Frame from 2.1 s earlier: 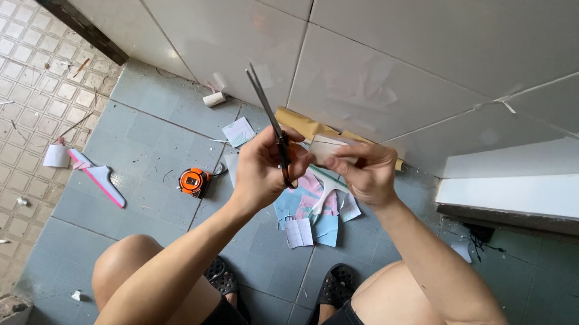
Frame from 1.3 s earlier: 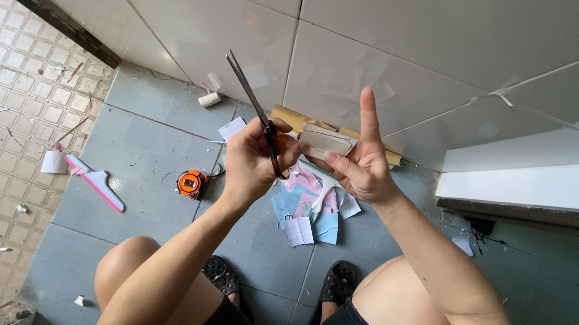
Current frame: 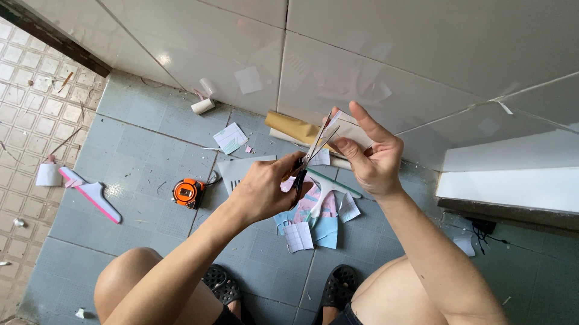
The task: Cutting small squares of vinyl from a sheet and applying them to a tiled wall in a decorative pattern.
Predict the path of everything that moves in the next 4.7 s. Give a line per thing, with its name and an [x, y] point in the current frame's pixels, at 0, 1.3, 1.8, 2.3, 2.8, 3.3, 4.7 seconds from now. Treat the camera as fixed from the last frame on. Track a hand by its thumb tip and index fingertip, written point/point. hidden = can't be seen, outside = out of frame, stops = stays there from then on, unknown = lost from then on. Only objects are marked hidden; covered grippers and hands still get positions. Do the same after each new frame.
scissors with dark handles: [306, 160] [306, 159] [304, 160] [303, 159] [303, 157] [303, 154] [265, 200]
small vinyl piece with backing printed 5: [349, 132] [351, 135] [349, 135] [347, 138] [345, 140] [341, 142] [337, 141]
left hand: [306, 185]/[307, 157] [301, 179]/[307, 158] [299, 177]/[307, 156] [299, 177]/[307, 150] [300, 176]/[305, 148] [297, 176]/[302, 146] [260, 202]/[262, 183]
right hand: [341, 142]/[355, 107] [339, 143]/[359, 100] [336, 142]/[356, 100] [333, 144]/[352, 101] [331, 145]/[351, 101] [328, 148]/[346, 102] [313, 157]/[331, 127]

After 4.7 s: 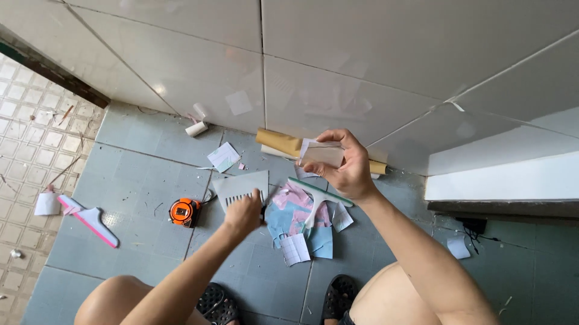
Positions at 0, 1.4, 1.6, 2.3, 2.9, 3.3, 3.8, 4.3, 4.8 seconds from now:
scissors with dark handles: [262, 215] [250, 237] [250, 237] [250, 237] [250, 237] [266, 232] [264, 233] [262, 193] [288, 179]
small vinyl piece with backing printed 5: [322, 153] [291, 154] [292, 155] [298, 160] [281, 181] [311, 156] [333, 141] [334, 138] [324, 140]
left hand: [257, 217]/[258, 198] [281, 169]/[273, 140] [273, 161]/[267, 150] [278, 168]/[275, 163] [265, 160]/[271, 150] [256, 242]/[259, 235] [249, 247]/[255, 237] [284, 210]/[278, 197] [297, 202]/[296, 177]
right hand: [301, 169]/[316, 141] [311, 144]/[308, 150] [316, 148]/[309, 146] [314, 154]/[317, 144] [288, 196]/[289, 171] [302, 171]/[313, 145] [313, 152]/[328, 126] [315, 149]/[332, 125] [303, 158]/[319, 131]

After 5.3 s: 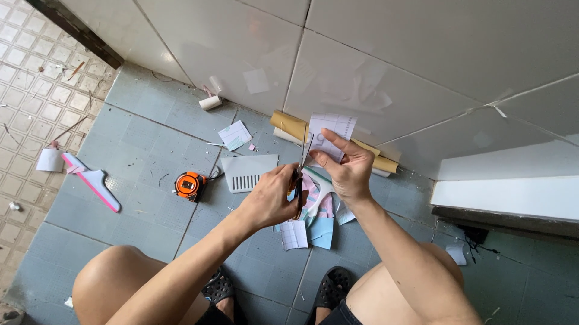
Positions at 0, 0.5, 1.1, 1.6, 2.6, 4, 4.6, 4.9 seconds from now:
scissors with dark handles: [299, 172] [302, 170] [303, 168] [302, 167] [300, 162] [269, 149] [259, 132] [268, 138]
small vinyl piece with backing printed 5: [329, 138] [329, 141] [330, 142] [330, 143] [326, 149] [309, 172] [314, 164] [313, 165]
left hand: [306, 194]/[300, 166] [300, 194]/[304, 168] [303, 191]/[304, 167] [305, 189]/[306, 165] [308, 187]/[303, 158] [282, 169]/[287, 153] [289, 155]/[282, 133] [292, 163]/[287, 145]
right hand: [307, 156]/[324, 130] [308, 157]/[325, 131] [307, 158]/[324, 133] [309, 159]/[325, 136] [304, 167]/[319, 143] [350, 171]/[325, 175] [307, 168]/[317, 137] [305, 173]/[316, 129]

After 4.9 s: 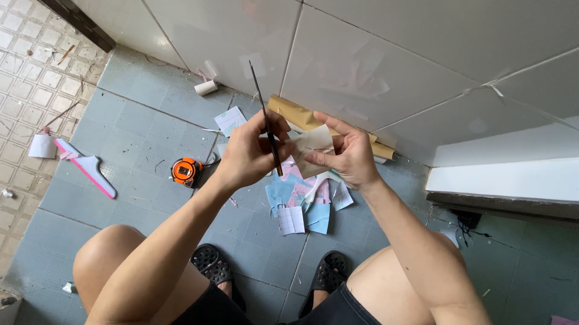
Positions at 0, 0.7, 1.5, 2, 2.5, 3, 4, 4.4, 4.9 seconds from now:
scissors with dark handles: [267, 122] [295, 171] [302, 158] [302, 157] [304, 155] [303, 154] [301, 147] [264, 157] [299, 163]
small vinyl piece with backing printed 5: [313, 150] [316, 137] [342, 128] [340, 129] [340, 131] [335, 135] [324, 149] [322, 135] [342, 126]
left hand: [291, 148]/[287, 129] [292, 160]/[302, 154] [313, 184]/[308, 165] [311, 183]/[311, 166] [313, 183]/[312, 166] [312, 182]/[311, 164] [310, 177]/[306, 158] [262, 172]/[259, 156] [306, 186]/[305, 154]
right hand: [304, 158]/[315, 113] [312, 158]/[310, 139] [316, 147]/[331, 117] [317, 148]/[331, 118] [315, 150]/[328, 120] [313, 153]/[324, 127] [305, 163]/[311, 140] [306, 166]/[319, 113] [322, 152]/[347, 100]

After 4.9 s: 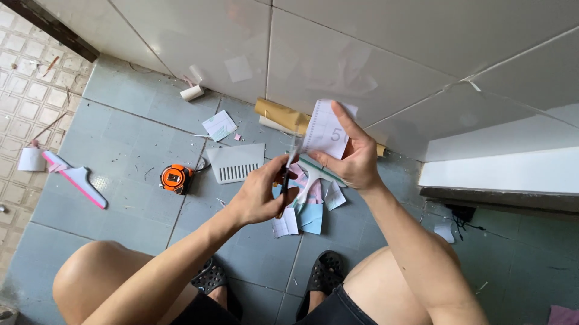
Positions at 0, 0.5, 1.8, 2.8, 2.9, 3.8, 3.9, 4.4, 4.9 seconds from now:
scissors with dark handles: [288, 168] [295, 163] [296, 163] [297, 158] [297, 158] [295, 156] stops
small vinyl piece with backing printed 5: [327, 130] [333, 128] [332, 130] [328, 133] [329, 133] [325, 135] [325, 135] [323, 137] [321, 140]
left hand: [295, 192]/[294, 159] [301, 190]/[301, 158] [298, 186]/[303, 160] [302, 185]/[302, 161] [301, 185]/[303, 160] [302, 183]/[302, 152] [304, 182]/[302, 150] [303, 182]/[298, 144] [303, 181]/[297, 141]
right hand: [309, 157]/[331, 104] [309, 153]/[341, 102] [310, 154]/[341, 103] [308, 157]/[335, 108] [308, 157]/[336, 107] [305, 159]/[330, 113] [304, 160]/[330, 113] [304, 161]/[328, 115] [301, 163]/[324, 118]

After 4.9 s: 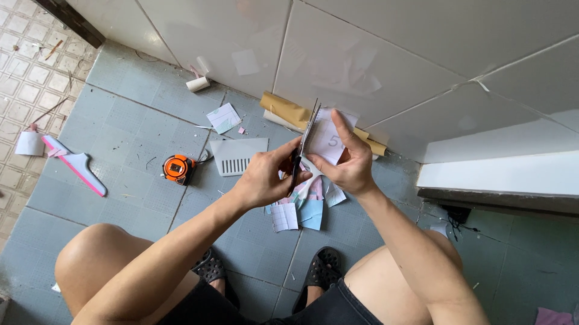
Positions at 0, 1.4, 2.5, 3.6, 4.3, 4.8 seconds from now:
scissors with dark handles: [301, 147] [236, 195] stops
small vinyl piece with backing printed 5: [328, 136] [319, 159] [310, 152] [302, 159] [308, 212] [309, 213]
left hand: [309, 176]/[305, 136] [301, 157]/[296, 148] [304, 154]/[297, 143] [315, 183]/[325, 169] [324, 207]/[323, 197] [325, 207]/[322, 197]
right hand: [307, 158]/[333, 114] [322, 184]/[317, 128] [320, 161]/[318, 164] [321, 186]/[328, 181] [332, 208]/[335, 203] [330, 209]/[334, 203]

